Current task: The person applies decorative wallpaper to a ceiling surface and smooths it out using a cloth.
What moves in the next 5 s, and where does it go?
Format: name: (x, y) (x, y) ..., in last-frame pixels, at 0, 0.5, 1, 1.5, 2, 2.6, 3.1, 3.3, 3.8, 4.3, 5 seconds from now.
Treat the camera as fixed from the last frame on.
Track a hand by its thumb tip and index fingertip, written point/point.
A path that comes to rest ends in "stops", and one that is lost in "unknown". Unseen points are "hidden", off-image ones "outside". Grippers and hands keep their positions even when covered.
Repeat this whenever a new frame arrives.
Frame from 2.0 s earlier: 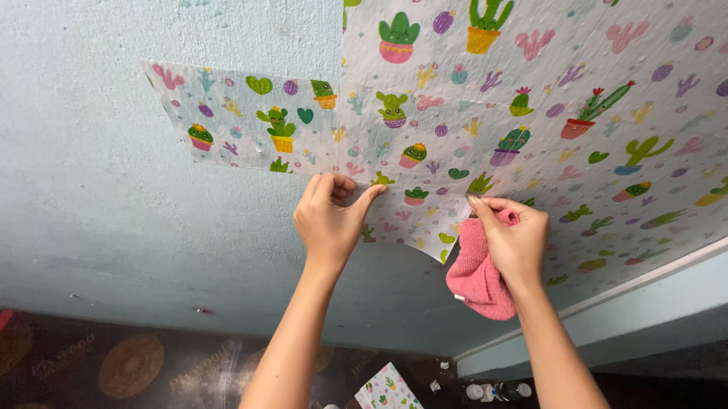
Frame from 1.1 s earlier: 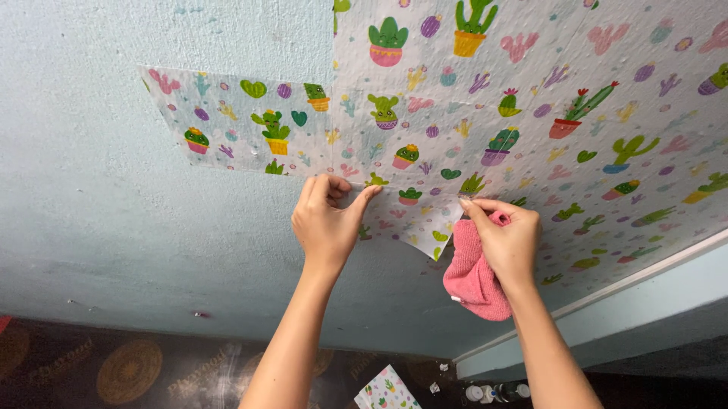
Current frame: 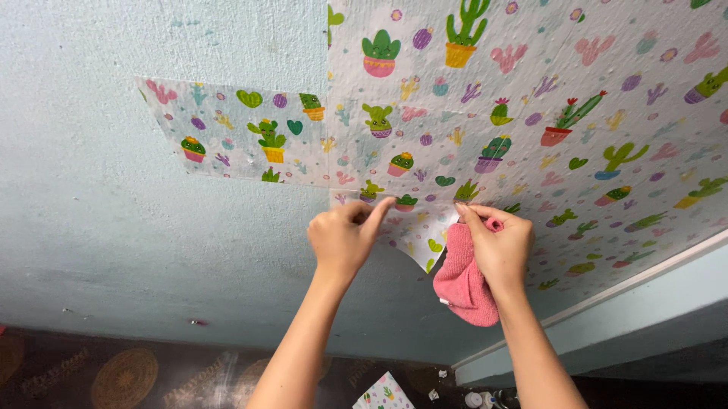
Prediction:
pink cloth: (463, 278) (476, 280) (476, 283) (476, 282) (477, 283) (472, 306) (457, 316) (456, 321) (461, 338) (472, 336) (455, 313)
left hand: (390, 201)/(371, 216) (407, 204)/(386, 228) (438, 210)/(413, 232) (416, 198)/(411, 226) (351, 190)/(353, 218) (312, 208)/(310, 221) (329, 243)/(327, 240) (324, 241)/(322, 243) (334, 247)/(338, 248) (328, 250)/(331, 253) (331, 242)/(332, 242)
right hand: (462, 207)/(469, 206) (470, 211)/(473, 219) (468, 216)/(470, 226) (460, 214)/(470, 233) (464, 208)/(469, 232) (451, 239)/(452, 240) (437, 257)/(434, 258) (434, 261)/(431, 265) (432, 275)/(430, 279) (435, 272)/(437, 282) (435, 252)/(437, 255)

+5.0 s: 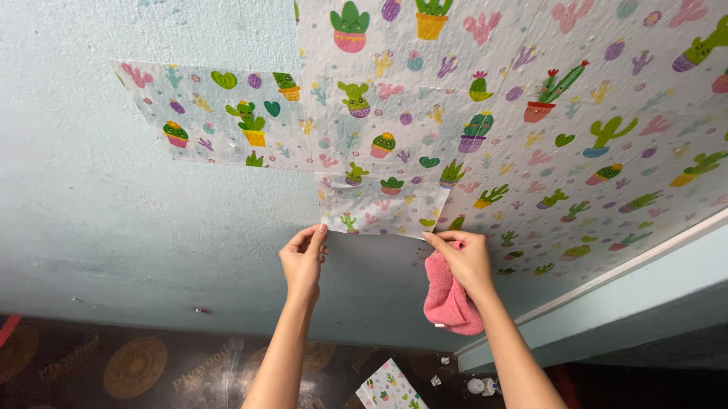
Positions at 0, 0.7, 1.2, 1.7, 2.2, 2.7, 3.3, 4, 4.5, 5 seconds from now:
pink cloth: (449, 297) (446, 296) (456, 299) (455, 283) (479, 257) (474, 270) (490, 288) (456, 284) (469, 291) (476, 297)
left hand: (323, 228)/(325, 228) (326, 224)/(326, 228) (323, 227)/(323, 229) (327, 216)/(325, 218) (321, 212)/(315, 220) (362, 210)/(353, 215) (417, 247)/(436, 218) (396, 272)/(417, 246) (325, 211)/(313, 195) (330, 231)/(316, 220)
right hand: (429, 236)/(431, 240) (430, 236)/(429, 241) (436, 238)/(437, 240) (447, 220)/(447, 217) (445, 191)/(482, 225) (438, 220)/(477, 246) (451, 233)/(476, 244) (424, 233)/(456, 259) (442, 235)/(459, 243) (453, 234)/(466, 243)

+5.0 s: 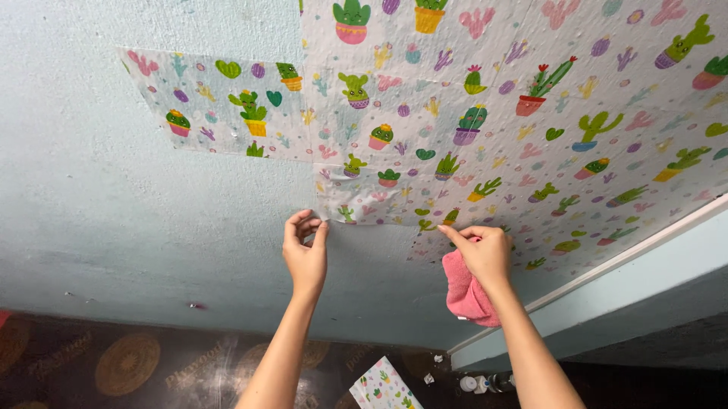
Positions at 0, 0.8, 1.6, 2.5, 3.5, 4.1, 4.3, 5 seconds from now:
pink cloth: (466, 291) (431, 313) (415, 304) (451, 261) (474, 235) (469, 238) stops
small cactus wallpaper piece: (375, 197) (374, 199) (379, 201) (392, 214) (374, 199) (375, 196) stops
left hand: (325, 224)/(311, 213) (325, 233)/(324, 238) (325, 199)/(322, 200) (341, 248)/(335, 242) (321, 200)/(317, 203) (319, 196)/(316, 200) (319, 196)/(316, 200) (320, 184)/(317, 185)
right hand: (445, 229)/(458, 238) (429, 241)/(421, 241) (432, 232)/(429, 234) (441, 200)/(444, 189) (452, 171)/(459, 176) (441, 176)/(458, 189) stops

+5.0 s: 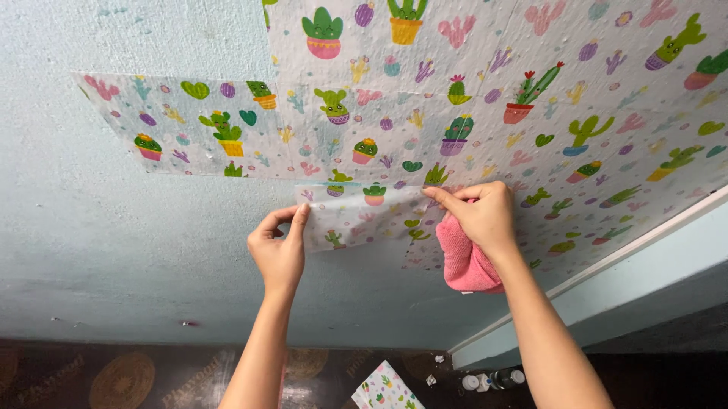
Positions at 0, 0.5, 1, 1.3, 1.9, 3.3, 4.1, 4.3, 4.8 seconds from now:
left hand: (303, 207)/(300, 207) (303, 202)/(299, 201) (302, 199)/(300, 201) (303, 198)/(299, 200) (318, 247)/(323, 245) (410, 245)/(410, 242) (410, 240)/(412, 242) (388, 256)/(392, 255) (314, 233)/(301, 229)

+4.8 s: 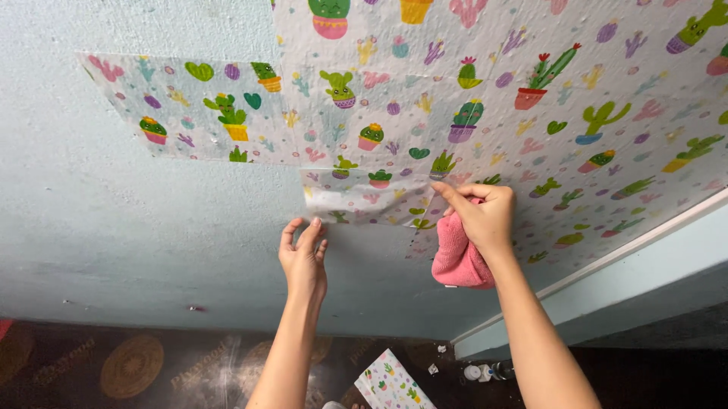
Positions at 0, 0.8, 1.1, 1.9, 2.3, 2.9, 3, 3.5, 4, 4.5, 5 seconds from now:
pink cloth: (457, 253) (441, 282) (435, 296) (378, 304) (377, 297) (414, 285) (416, 286) (438, 272) (452, 261) (449, 262) (438, 262)
left hand: (315, 223)/(302, 218) (317, 192)/(303, 187) (309, 196)/(301, 194) (307, 202)/(304, 205) (308, 202)/(306, 205) (307, 188)/(306, 190) stops
right hand: (440, 188)/(444, 199) (436, 208)/(435, 222) (430, 222)/(427, 224) (404, 230)/(393, 234) (412, 229)/(400, 231) (420, 223)/(420, 230) (427, 224)/(421, 231) (421, 214)/(429, 227) (446, 202)/(444, 196) (432, 192)/(435, 189) (430, 189)/(431, 189)

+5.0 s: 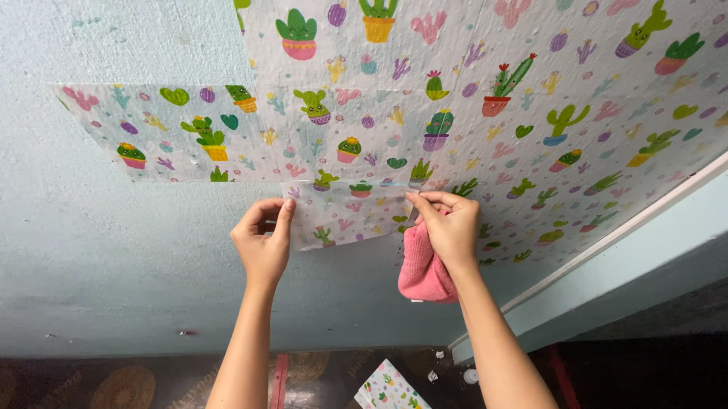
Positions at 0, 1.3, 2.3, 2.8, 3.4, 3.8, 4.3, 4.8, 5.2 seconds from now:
pink cloth: (424, 267) (418, 268) (441, 268) (442, 265) (447, 256) stops
small cactus wallpaper piece: (349, 212) (349, 213) (362, 226) (350, 226) (350, 213) (349, 212) (350, 210) (349, 211) (351, 219)
left hand: (290, 202)/(288, 204) (289, 202)/(289, 203) (322, 267)/(317, 267) (295, 238)/(292, 239) (288, 207)/(288, 209) (288, 200)/(287, 201) (287, 200)/(286, 201) (286, 199)/(284, 202) (300, 238)/(295, 241)
right hand: (412, 197)/(413, 197) (412, 197)/(417, 197) (404, 216)/(423, 218) (409, 206)/(423, 209) (413, 189)/(431, 204) (415, 189)/(422, 195) stops

